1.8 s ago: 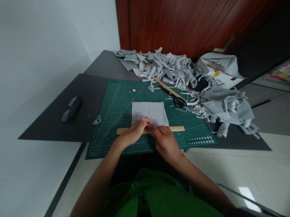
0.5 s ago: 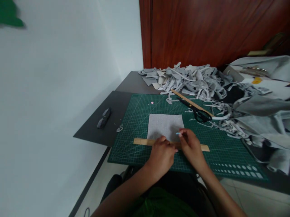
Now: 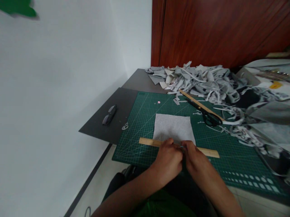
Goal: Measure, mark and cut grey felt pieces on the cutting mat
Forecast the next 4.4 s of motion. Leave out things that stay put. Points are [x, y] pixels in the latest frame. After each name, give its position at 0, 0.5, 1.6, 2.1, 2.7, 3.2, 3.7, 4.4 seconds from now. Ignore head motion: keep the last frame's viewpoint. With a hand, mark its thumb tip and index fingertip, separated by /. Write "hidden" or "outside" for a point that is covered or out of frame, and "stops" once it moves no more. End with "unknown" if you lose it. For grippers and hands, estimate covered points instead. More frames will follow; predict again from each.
blue tailor's chalk: [182, 147] [184, 152] [187, 154] [186, 154] [184, 154] [185, 154] [186, 154] [188, 153]
left hand: [180, 157]/[181, 158] [181, 153]/[183, 156] [179, 145]/[168, 128] [180, 146]/[164, 127] [179, 144]/[164, 125] [179, 136]/[172, 123] [184, 152]/[179, 137] [184, 152]/[181, 137]
right hand: [186, 151]/[180, 148] [189, 155]/[184, 154] [189, 155]/[186, 155] [188, 154]/[180, 149] [187, 153]/[183, 156] [188, 152]/[186, 156] [189, 153]/[187, 156] [189, 153]/[189, 155]

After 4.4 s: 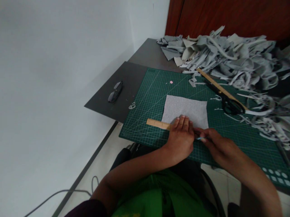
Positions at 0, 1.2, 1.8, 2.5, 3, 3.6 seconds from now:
right hand: [201, 139]/[199, 140] [204, 135]/[202, 136] [204, 133]/[202, 135] [203, 134]/[201, 134] [204, 133]/[201, 133] [203, 133]/[200, 132]

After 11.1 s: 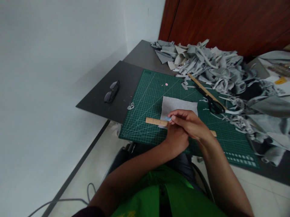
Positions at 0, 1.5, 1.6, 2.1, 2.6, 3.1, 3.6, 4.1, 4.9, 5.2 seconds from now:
wooden ruler: [180, 127] [178, 126] [179, 127] [177, 125] [176, 124] [175, 124] [177, 123] [191, 102] [176, 125] [176, 125]
grey felt rectangle: [179, 113] [179, 113] [179, 113] [179, 113] [179, 113] [179, 113] [179, 113] [179, 118] [180, 135] [180, 141]
blue tailor's chalk: [169, 119] [207, 120] [208, 120] [212, 119] [213, 119] hidden hidden hidden hidden hidden
left hand: [190, 132]/[190, 124] [190, 133]/[184, 120] [190, 133]/[184, 120] [190, 132]/[185, 120] [188, 130]/[184, 119] [187, 129]/[185, 119] [194, 141]/[195, 135] [200, 144]/[187, 143] unknown
right hand: [168, 117]/[167, 118] [194, 126]/[194, 125] [197, 125]/[195, 121] [203, 124]/[199, 123] [204, 126]/[202, 126] [199, 128]/[201, 128] [199, 128]/[199, 130] [214, 120]/[211, 123] [201, 127]/[202, 130] [198, 130]/[201, 130]

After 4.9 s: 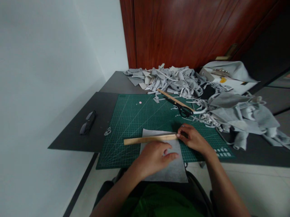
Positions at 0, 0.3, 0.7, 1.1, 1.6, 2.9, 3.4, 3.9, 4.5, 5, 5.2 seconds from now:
wooden ruler: [156, 139] [156, 139] [154, 145] [153, 140] [157, 142] [160, 141] [157, 141] [157, 141] [163, 142] [165, 142] [166, 143]
grey felt rectangle: [160, 148] [162, 155] [162, 159] stops
right hand: [177, 134]/[179, 137] [176, 138]/[179, 137] [177, 143]/[180, 141] [176, 140]/[178, 137] [160, 117]/[163, 119] [164, 108]/[164, 112] stops

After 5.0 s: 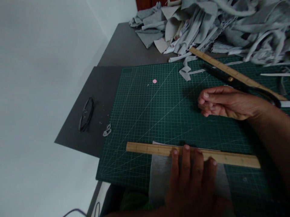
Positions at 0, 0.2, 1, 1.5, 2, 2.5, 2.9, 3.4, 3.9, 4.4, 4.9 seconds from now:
wooden ruler: [192, 154] [193, 155] [191, 154] [179, 150] [180, 151] [188, 153] [188, 153] [178, 149] [184, 147] stops
blue tailor's chalk: hidden hidden hidden hidden hidden hidden [201, 102] [175, 118] [152, 144] [151, 142] [167, 139]
left hand: [231, 203]/[212, 160] [232, 203]/[213, 162] [232, 205]/[212, 160] [221, 196]/[213, 159] [223, 198]/[212, 159] [230, 207]/[212, 160] [232, 209]/[212, 159] outside/[212, 158] outside/[207, 157] outside/[211, 161] outside/[209, 156]
right hand: [202, 97]/[202, 104] [202, 97]/[202, 104] [203, 96]/[202, 103] [205, 95]/[202, 101] [205, 95]/[202, 101] [203, 97]/[201, 103] [199, 102]/[191, 101] [172, 122]/[172, 119] [155, 142]/[151, 147] [160, 146]/[150, 147] [173, 138]/[166, 143]

